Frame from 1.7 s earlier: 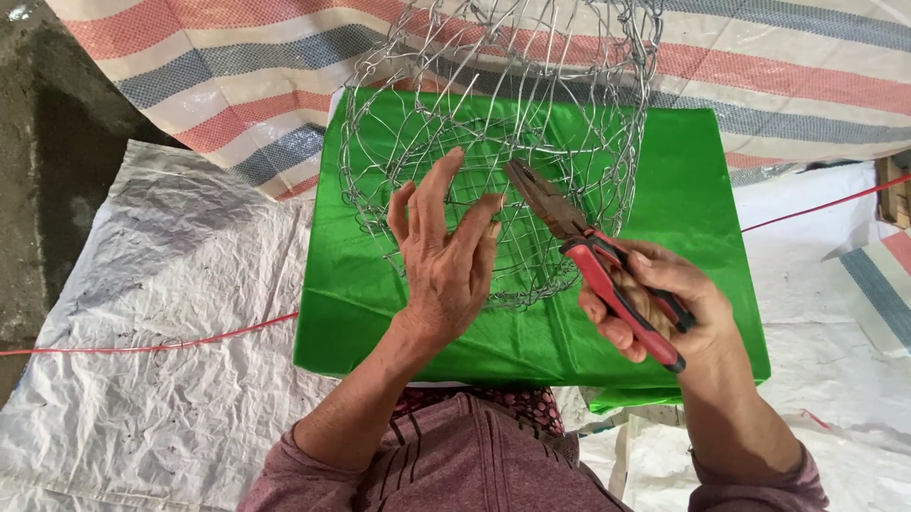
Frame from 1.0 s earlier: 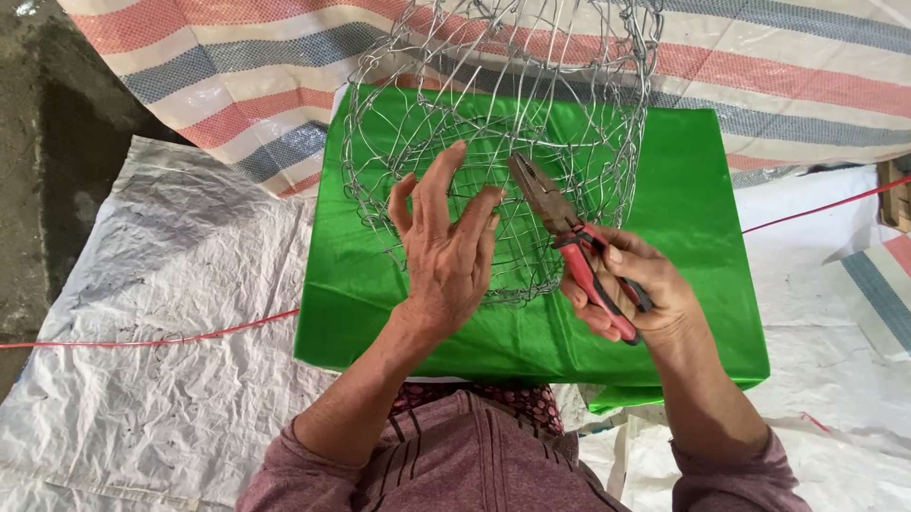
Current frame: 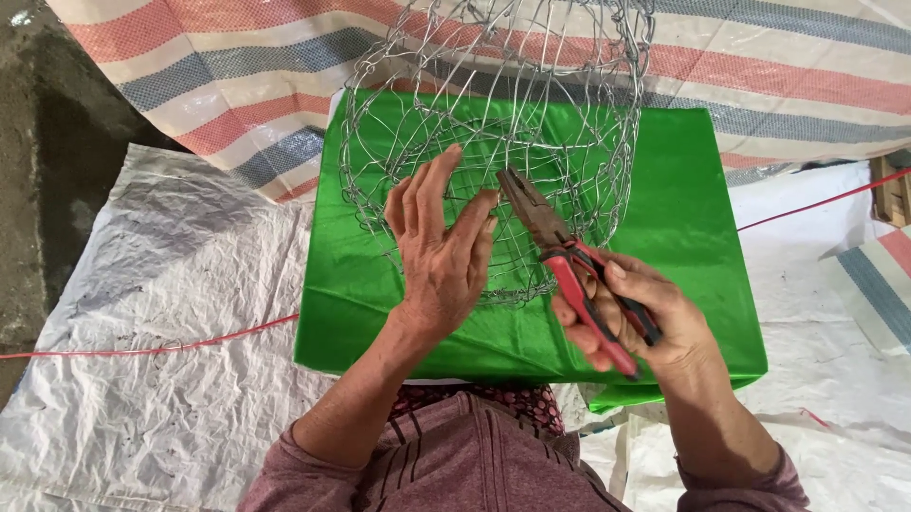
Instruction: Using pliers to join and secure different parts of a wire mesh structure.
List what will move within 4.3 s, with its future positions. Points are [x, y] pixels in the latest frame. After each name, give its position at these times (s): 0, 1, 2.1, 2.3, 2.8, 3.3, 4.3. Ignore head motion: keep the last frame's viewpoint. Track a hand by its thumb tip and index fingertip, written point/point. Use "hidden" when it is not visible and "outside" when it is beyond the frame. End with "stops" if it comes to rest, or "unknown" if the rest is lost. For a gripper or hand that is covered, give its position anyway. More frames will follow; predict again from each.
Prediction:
red and black handled pliers: [567, 256] [585, 261] [597, 242] [597, 243] [596, 249] stops
left hand: [489, 209]/[497, 196] [488, 211]/[465, 188] [520, 197]/[517, 196] [516, 200]/[514, 198] [515, 210]/[508, 208] [506, 210]/[505, 210] [500, 208]/[501, 208]
right hand: [615, 264]/[573, 272] [618, 289]/[584, 284] [647, 247]/[623, 265] [647, 249]/[621, 264] [643, 254]/[615, 262] [632, 248]/[589, 242] [634, 255]/[614, 268]

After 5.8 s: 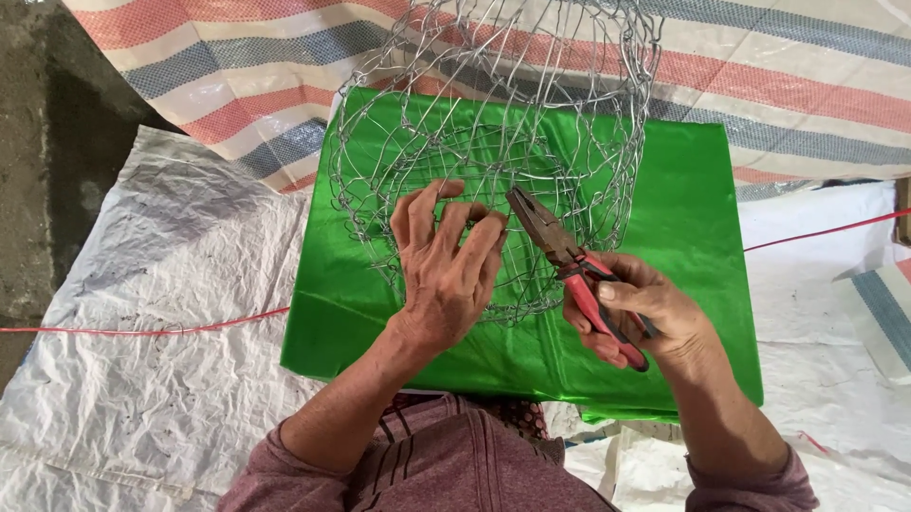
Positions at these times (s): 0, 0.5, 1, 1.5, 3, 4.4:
red and black handled pliers: [575, 267] [594, 267] [612, 298] [641, 239] [625, 234] [613, 228]
silver wire mesh basket: [495, 145] [502, 146] [502, 147] [515, 135] stops
left hand: [498, 219]/[506, 219] [510, 224]/[512, 217] [489, 230]/[496, 208] [511, 294]/[503, 252] [628, 249]/[643, 271] [522, 208]/[502, 208]
right hand: [607, 291]/[579, 259] [617, 303]/[595, 267] [638, 334]/[616, 317] [646, 278]/[666, 265] [660, 267]/[678, 226] [643, 255]/[635, 220]

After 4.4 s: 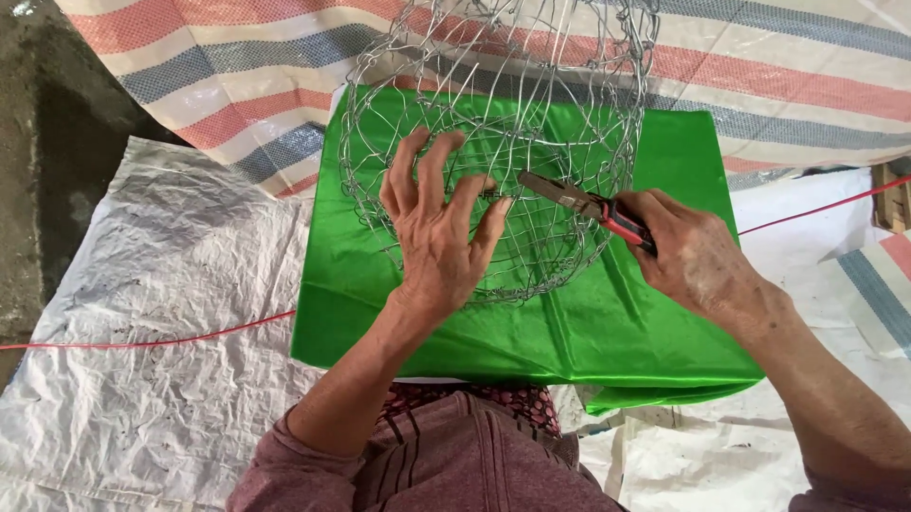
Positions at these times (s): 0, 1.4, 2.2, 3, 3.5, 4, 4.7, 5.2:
red and black handled pliers: [599, 210] [600, 204] [604, 198] [613, 219] [590, 251] [582, 244] [580, 243] [585, 258]
left hand: [509, 192]/[489, 193] [507, 194]/[492, 171] [504, 193]/[493, 178] [507, 201]/[476, 163] [496, 207]/[496, 204] [495, 214]/[486, 226] [488, 212]/[474, 230] [489, 212]/[477, 230]
right hand: [630, 235]/[620, 201] [635, 238]/[620, 190] [635, 221]/[632, 189] [634, 251]/[631, 209] [606, 296]/[592, 295] [621, 293]/[582, 287] [606, 280]/[577, 277] [614, 290]/[579, 273]

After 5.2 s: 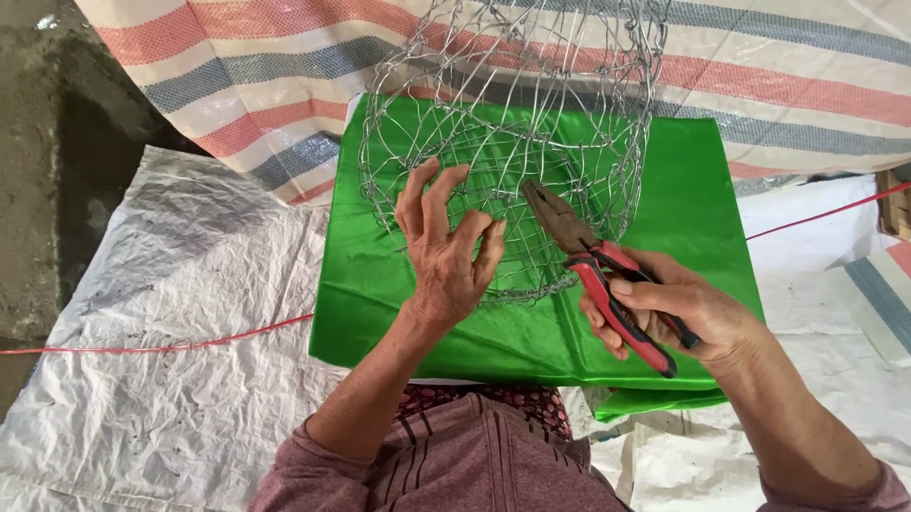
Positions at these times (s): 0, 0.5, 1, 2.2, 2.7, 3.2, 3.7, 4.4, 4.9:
red and black handled pliers: [591, 257] [576, 249] [577, 245] [596, 291] [561, 288] [566, 273] [560, 261] [560, 267] [547, 268]
left hand: [498, 213]/[487, 230] [499, 215]/[487, 230] [495, 213]/[485, 233] [455, 236]/[454, 240] [469, 236]/[473, 233] [481, 237]/[475, 245] [480, 227]/[463, 249] [476, 233]/[473, 238] [474, 233]/[472, 244]
right hand: [620, 287]/[586, 272] [618, 274]/[583, 262] [611, 263]/[574, 248] [614, 328]/[593, 304] [570, 320]/[566, 314] [573, 308]/[579, 297] [577, 291]/[579, 264] [573, 301]/[570, 269] [568, 302]/[564, 271]

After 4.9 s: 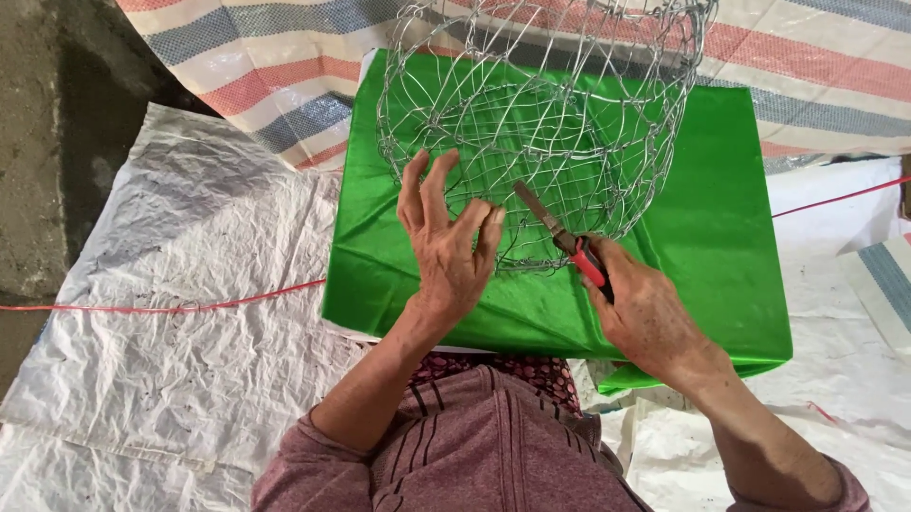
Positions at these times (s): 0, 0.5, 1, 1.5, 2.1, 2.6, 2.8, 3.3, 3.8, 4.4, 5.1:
red and black handled pliers: [568, 243] [577, 235] [581, 274] [557, 279] [554, 284] [552, 283] [554, 284] [547, 276] [545, 275] [542, 281] [536, 273]
left hand: [497, 203]/[493, 215] [502, 196]/[488, 221] [461, 209]/[459, 209] [472, 219]/[465, 214] [484, 220]/[486, 225] [480, 216]/[479, 225] [482, 218]/[480, 226] [485, 221]/[480, 231] [487, 217]/[478, 233] [484, 220]/[480, 229] [465, 208]/[466, 211]
right hand: [589, 280]/[586, 247] [614, 258]/[602, 222] [585, 314]/[574, 288] [578, 312]/[561, 290] [583, 312]/[550, 300] [583, 312]/[557, 290] [587, 310]/[558, 283] [583, 301]/[543, 294] [569, 299]/[547, 282] [570, 306]/[537, 293] [554, 299]/[542, 283]

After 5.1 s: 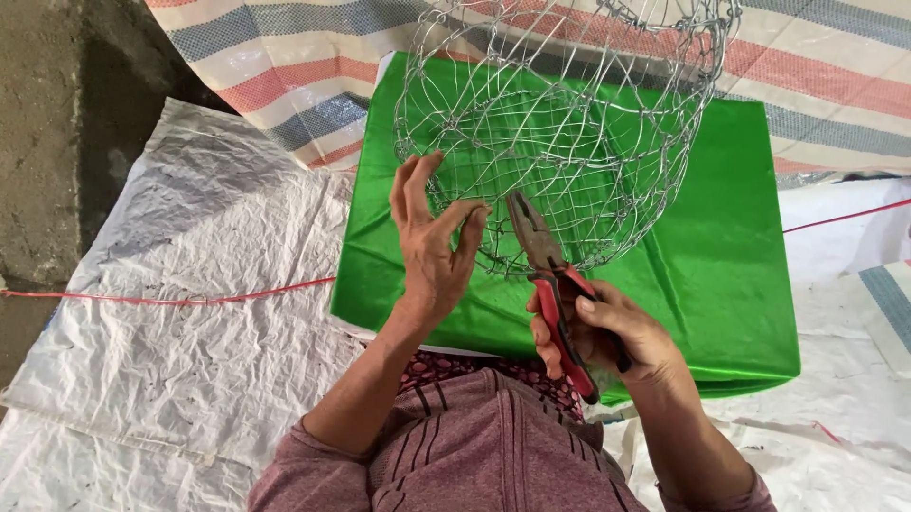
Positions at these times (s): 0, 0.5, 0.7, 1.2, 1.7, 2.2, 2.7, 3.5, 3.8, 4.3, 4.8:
red and black handled pliers: [551, 274] [543, 268] [538, 267] [538, 274] [530, 276] [524, 280] [517, 281] [521, 275] [526, 274] [533, 275] [555, 277]
silver wire mesh basket: [562, 112] [564, 111] [564, 111] [567, 111] [566, 112] [563, 112] [565, 113] [565, 114] [566, 115] [564, 120] [572, 92]
left hand: [483, 206]/[484, 209] [483, 204]/[484, 213] [490, 208]/[486, 213] [489, 217]/[489, 214] [486, 214]/[490, 214] [485, 216]/[487, 213] [486, 222]/[485, 223] [488, 224]/[481, 230] [490, 220]/[480, 226] [494, 223]/[485, 227] [477, 211]/[471, 196]
right hand: [569, 301]/[556, 285] [568, 293]/[531, 294] [561, 292]/[521, 292] [570, 302]/[528, 301] [557, 317]/[520, 305] [552, 318]/[527, 308] [547, 325]/[505, 290] [552, 310]/[519, 290] [558, 302]/[529, 296] [566, 300]/[535, 297] [592, 315]/[543, 288]

